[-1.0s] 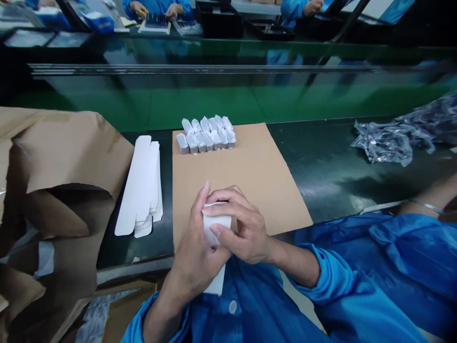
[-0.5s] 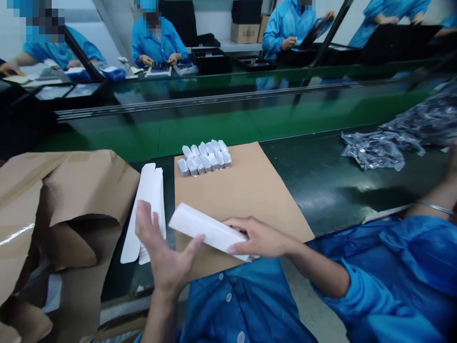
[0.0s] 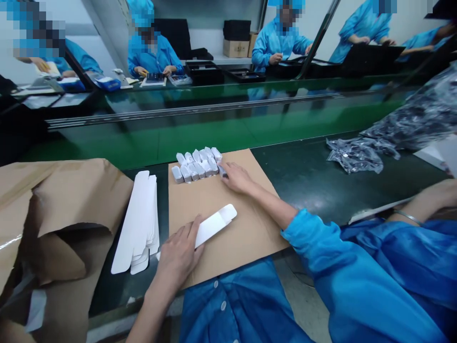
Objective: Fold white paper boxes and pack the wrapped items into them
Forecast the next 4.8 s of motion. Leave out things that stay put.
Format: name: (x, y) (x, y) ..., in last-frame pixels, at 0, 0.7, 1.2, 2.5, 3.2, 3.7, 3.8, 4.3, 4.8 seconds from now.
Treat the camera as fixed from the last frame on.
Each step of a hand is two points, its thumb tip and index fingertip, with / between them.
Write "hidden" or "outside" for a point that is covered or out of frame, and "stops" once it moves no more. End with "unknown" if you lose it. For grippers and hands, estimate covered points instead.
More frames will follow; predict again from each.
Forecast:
white paper box: (207, 229) (185, 229) (209, 244) (217, 250) (218, 248) (284, 197) stops
white paper box: (131, 221) (131, 221) (131, 221) (131, 221) (131, 221) (143, 205) (144, 204) (189, 197) (210, 230)
small wrapped item: (222, 170) (234, 195) (233, 210) (233, 237) hidden hidden hidden hidden hidden
left hand: (197, 239)/(199, 217) (183, 241)/(172, 219) (202, 260)/(197, 230) (210, 261)/(205, 233) (228, 256)/(218, 229) (150, 221)/(127, 206) (150, 220)/(128, 206) (200, 228)/(159, 210) (184, 229)/(185, 218)
right hand: (225, 180)/(218, 167) (231, 197)/(230, 195) (240, 213)/(230, 213) (246, 236)/(226, 229) (234, 249)/(218, 220) (288, 157)/(290, 154) (281, 164)/(282, 159) (212, 201)/(206, 188) (214, 244)/(203, 209)

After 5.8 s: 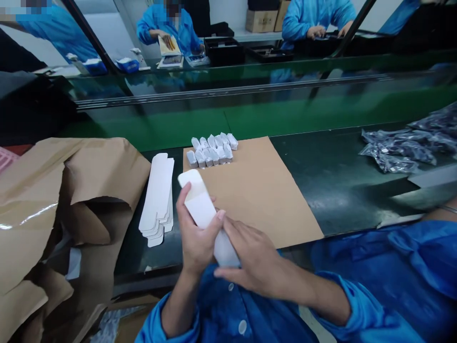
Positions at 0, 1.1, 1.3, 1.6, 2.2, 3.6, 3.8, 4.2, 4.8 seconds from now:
white paper box: (208, 219) (217, 245) (219, 245) (219, 248) (225, 255) (221, 230) (225, 224) (216, 216) (225, 221)
small wrapped item: (232, 141) (232, 141) (232, 141) (232, 141) (232, 141) (245, 141) (252, 174) (255, 175) hidden
left hand: (228, 212)/(190, 188) (229, 229)/(208, 205) (232, 231)/(198, 198) (229, 231)/(208, 193) (233, 236)/(216, 203) (210, 228)/(225, 215) (219, 227)/(224, 214) (209, 227)/(208, 211) (221, 232)/(217, 212)
right hand: (220, 246)/(218, 211) (214, 215)/(218, 204) (216, 215)/(219, 208) (218, 217)/(222, 218) (222, 234)/(223, 227) (246, 151)/(244, 146) (255, 182)/(250, 167) (251, 187)/(251, 170) (249, 231)/(233, 197)

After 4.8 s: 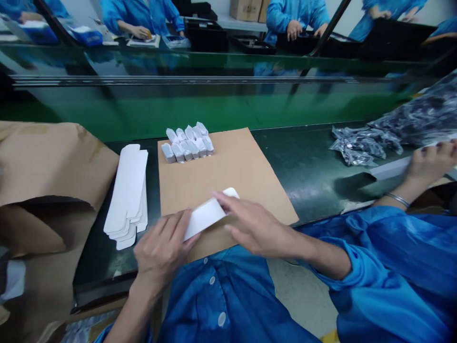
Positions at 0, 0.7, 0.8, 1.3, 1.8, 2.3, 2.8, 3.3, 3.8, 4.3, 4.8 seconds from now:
white paper box: (204, 216) (288, 176) (288, 176) (288, 176) (288, 176) (288, 176) (288, 176) (288, 176) hidden hidden hidden
white paper box: (124, 189) (120, 181) (126, 172) (194, 215) (214, 219) (210, 216) (180, 211) (193, 232) (195, 241) (192, 245) (203, 253)
left hand: (201, 228)/(196, 207) (132, 195)/(103, 180) (150, 197)/(113, 178) (160, 208)/(161, 204) (180, 224)/(180, 215) (173, 213)/(177, 209) (205, 202)/(155, 175) (207, 224)/(193, 201) (212, 223)/(181, 195) (209, 223)/(189, 196) (203, 222)/(181, 203)
right hand: (228, 225)/(212, 192) (279, 140)/(276, 134) (240, 163)/(236, 149) (209, 222)/(199, 196) (213, 232)/(200, 204) (227, 213)/(214, 200) (198, 243)/(198, 200) (219, 174)/(210, 178) (193, 210)/(199, 198) (194, 219)/(196, 210) (196, 210)/(189, 208)

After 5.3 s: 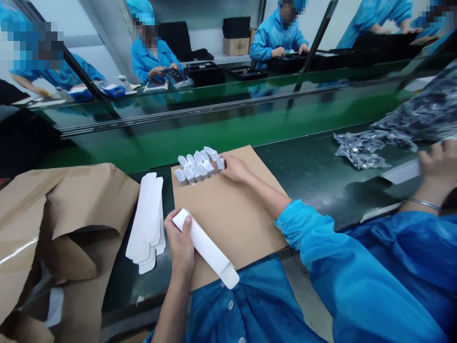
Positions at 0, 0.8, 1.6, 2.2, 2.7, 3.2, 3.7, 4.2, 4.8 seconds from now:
white paper box: (205, 248) (209, 234) (198, 222) (198, 228) (206, 237) (226, 229) (304, 194) stops
white paper box: (141, 216) (141, 216) (141, 216) (141, 216) (141, 216) (141, 216) (145, 207) (214, 237) (223, 240)
small wrapped item: (221, 164) (238, 181) (244, 184) (232, 208) (228, 225) hidden hidden hidden hidden
left hand: (189, 214)/(178, 209) (204, 240)/(207, 223) (196, 238)/(187, 217) (196, 239)/(191, 219) (201, 246)/(200, 225) (223, 241)/(214, 219) (153, 217)/(133, 206) (188, 240)/(170, 218) (197, 246)/(203, 234)
right hand: (224, 169)/(217, 158) (244, 187)/(233, 179) (246, 175)/(247, 176) (241, 214)/(231, 202) (237, 226)/(220, 218) (239, 218)/(231, 200) unknown

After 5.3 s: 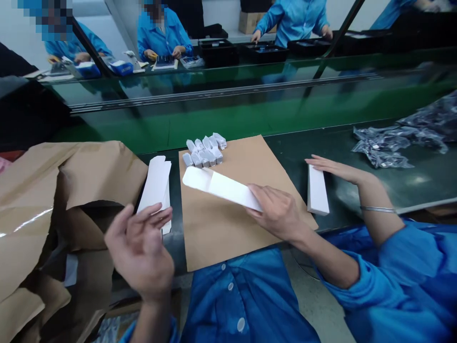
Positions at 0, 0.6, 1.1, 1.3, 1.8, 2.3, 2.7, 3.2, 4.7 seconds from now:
white paper box: (230, 190) (215, 233) (220, 237) (221, 234) (224, 239) (223, 238) (224, 245) (216, 243) (210, 213)
small wrapped item: (220, 141) (220, 141) (220, 141) (220, 141) (220, 141) (220, 141) (220, 141) (220, 141) (247, 165)
left hand: (178, 220)/(158, 197) (228, 226)/(206, 200) (230, 233)/(216, 204) (232, 235)/(221, 205) (235, 232)/(217, 206) (230, 230)/(205, 196) (230, 231)/(209, 198) (223, 222)/(196, 197) (205, 223)/(199, 205)
right hand: (244, 209)/(241, 191) (220, 220)/(208, 205) (222, 201)/(222, 198) (227, 212)/(224, 200) (229, 212)/(227, 209) (222, 216)/(218, 208) (225, 228)/(218, 218) (220, 236)/(214, 201) (242, 173)/(242, 163)

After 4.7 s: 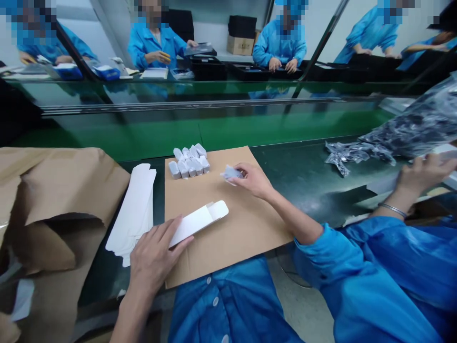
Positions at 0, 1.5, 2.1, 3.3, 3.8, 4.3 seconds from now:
white paper box: (194, 223) (293, 186) (293, 186) (293, 186) hidden hidden
white paper box: (129, 208) (134, 195) (132, 195) (211, 244) (215, 246) (211, 251)
left hand: (189, 234)/(183, 215) (140, 209)/(120, 195) (136, 209)/(120, 200) (177, 248)/(180, 236) (179, 249)/(180, 246) (183, 255)/(191, 245)
right hand: (227, 182)/(227, 172) (284, 158)/(282, 152) (154, 197)/(158, 191) (216, 248)/(201, 223) (219, 254)/(207, 230) (219, 256)/(210, 234)

